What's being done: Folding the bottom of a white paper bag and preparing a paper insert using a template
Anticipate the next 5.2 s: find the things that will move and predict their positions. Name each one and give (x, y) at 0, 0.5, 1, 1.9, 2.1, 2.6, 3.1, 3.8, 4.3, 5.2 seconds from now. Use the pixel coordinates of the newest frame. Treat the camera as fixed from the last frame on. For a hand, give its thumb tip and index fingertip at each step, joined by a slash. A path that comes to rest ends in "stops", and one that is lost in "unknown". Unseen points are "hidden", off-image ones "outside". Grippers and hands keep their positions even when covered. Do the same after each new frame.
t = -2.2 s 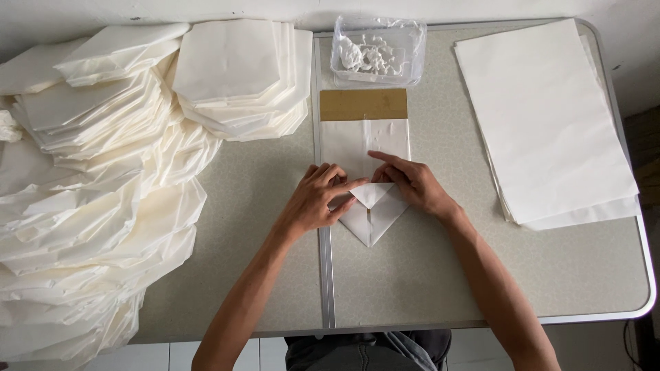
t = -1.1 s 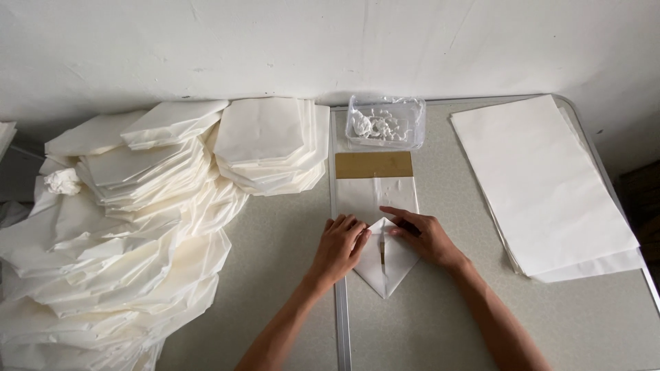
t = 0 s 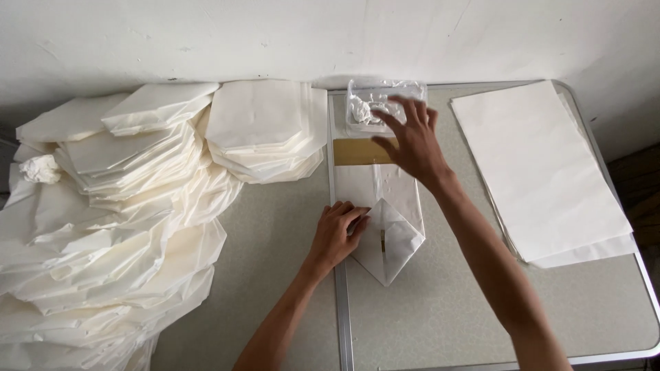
left hand: (368, 217)/(370, 214) (369, 217)/(370, 215) (368, 218)/(369, 216) (368, 219)/(370, 215) (368, 220)/(369, 218) (379, 235)/(375, 215) (383, 233)/(376, 217) (389, 244)/(374, 226) (384, 239)/(376, 226) (374, 224)/(372, 230)
right hand: (373, 139)/(374, 114) (388, 224)/(377, 208) (389, 223)/(381, 208) (409, 214)/(394, 214) (410, 209)/(398, 208) (400, 228)/(395, 192) (393, 244)/(388, 200) (387, 232)/(390, 188) (387, 229)/(389, 196) (395, 225)/(390, 195)

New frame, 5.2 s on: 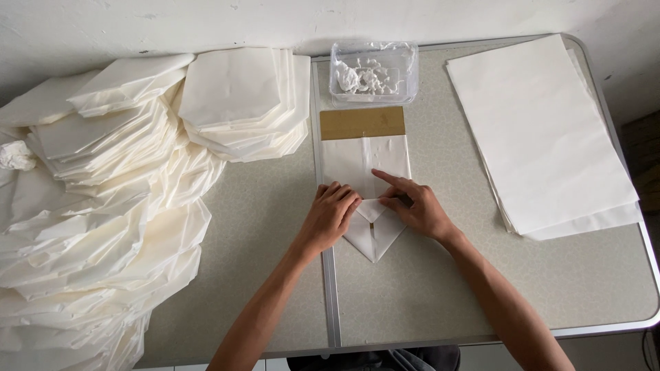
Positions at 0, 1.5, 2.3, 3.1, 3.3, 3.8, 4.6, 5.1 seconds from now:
left hand: (359, 201)/(359, 207) (362, 203)/(360, 206) (364, 212)/(358, 208) (351, 197)/(366, 184) (350, 202)/(367, 198) (370, 247)/(362, 203) (358, 219)/(363, 205) (359, 216)/(361, 204)
right hand: (382, 202)/(375, 171) (370, 214)/(374, 172) (376, 214)/(373, 181) (387, 201)/(380, 175) (386, 199)/(378, 173) (371, 232)/(366, 186) (372, 262)/(357, 233) (373, 262)/(356, 245)

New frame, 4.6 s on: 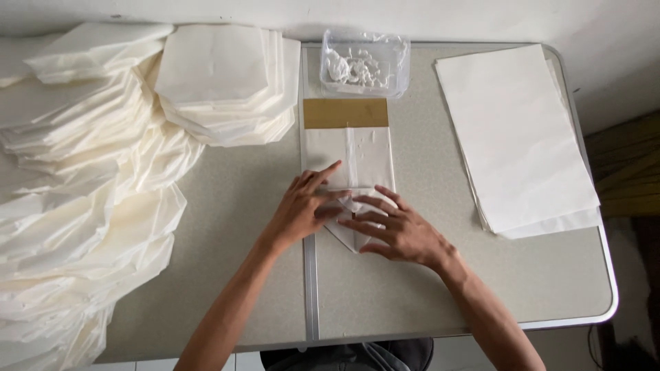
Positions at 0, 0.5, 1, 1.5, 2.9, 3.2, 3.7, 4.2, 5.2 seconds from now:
left hand: (343, 211)/(348, 198) (344, 208)/(347, 196) (345, 208)/(342, 202) (347, 217)/(348, 218) (344, 242)/(331, 229) (342, 230)/(330, 226) (338, 221)/(345, 204) (333, 229)/(334, 223) (342, 233)/(331, 227)
right hand: (355, 255)/(342, 225) (357, 254)/(340, 237) (355, 249)/(337, 252) (360, 247)/(340, 252) (368, 232)/(354, 215) (371, 225)/(353, 202) (360, 221)/(356, 182) (361, 220)/(361, 174) (364, 230)/(356, 187)

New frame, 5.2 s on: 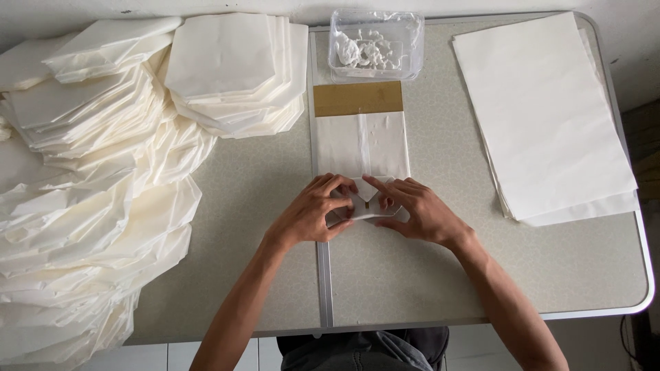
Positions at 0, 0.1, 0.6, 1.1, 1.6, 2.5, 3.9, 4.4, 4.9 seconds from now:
left hand: (353, 224)/(342, 217) (353, 227)/(345, 220) (354, 213)/(346, 212) (350, 214)/(357, 200) (363, 212)/(364, 190) (362, 211)/(367, 174) (348, 209)/(365, 186) (343, 223)/(368, 191) (337, 217)/(362, 193)
right hand: (376, 221)/(366, 176) (379, 223)/(364, 185) (379, 209)/(368, 178) (371, 209)/(367, 177) (370, 209)/(369, 175) (376, 199)/(381, 157) (397, 213)/(395, 144) (375, 229)/(375, 165) (378, 220)/(362, 188)

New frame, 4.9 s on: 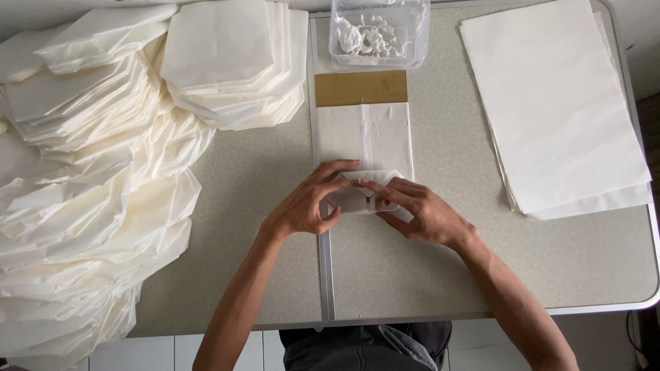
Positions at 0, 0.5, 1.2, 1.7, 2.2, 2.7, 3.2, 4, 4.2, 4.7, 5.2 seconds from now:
left hand: (338, 211)/(364, 187) (355, 217)/(348, 216) (345, 219)/(340, 216) (357, 209)/(353, 204) (360, 198)/(353, 155) (352, 215)/(358, 159) (349, 215)/(359, 163) (369, 199)/(363, 179) (369, 199)/(359, 184) (370, 199)/(367, 176) (375, 206)/(373, 190)
right hand: (381, 214)/(364, 182) (368, 218)/(354, 191) (386, 217)/(371, 177) (372, 209)/(371, 166) (370, 198)/(384, 152) (399, 204)/(386, 153) (403, 208)/(382, 160) (372, 200)/(383, 147) (373, 200)/(382, 149) (379, 198)/(384, 150) (378, 196)/(379, 153)

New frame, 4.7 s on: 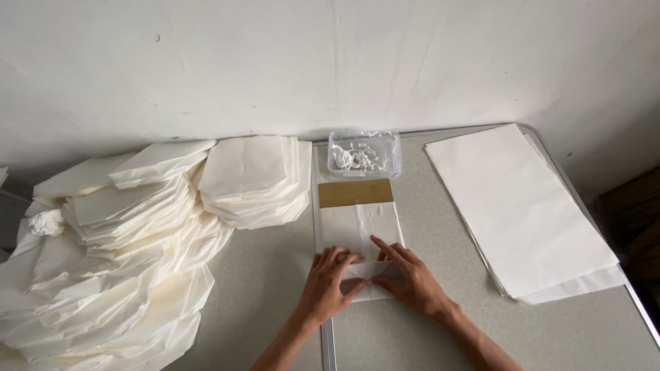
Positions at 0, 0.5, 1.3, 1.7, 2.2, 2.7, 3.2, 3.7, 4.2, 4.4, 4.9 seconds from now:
left hand: (366, 281)/(361, 260) (370, 288)/(368, 273) (366, 285)/(365, 286) (366, 286)/(369, 270) (366, 281)/(370, 258) (368, 279)/(361, 246) (366, 279)/(358, 261) (366, 279)/(360, 267) (363, 280)/(362, 264) (366, 284)/(365, 253) (353, 295)/(359, 245)
right hand: (374, 281)/(373, 237) (372, 278)/(369, 240) (391, 278)/(371, 280) (386, 279)/(369, 280) (383, 277)/(369, 277) (374, 282)/(368, 266) (368, 275)/(369, 244) (371, 281)/(368, 238) (371, 287)/(369, 242) (375, 291)/(371, 238) (384, 296)/(371, 241)

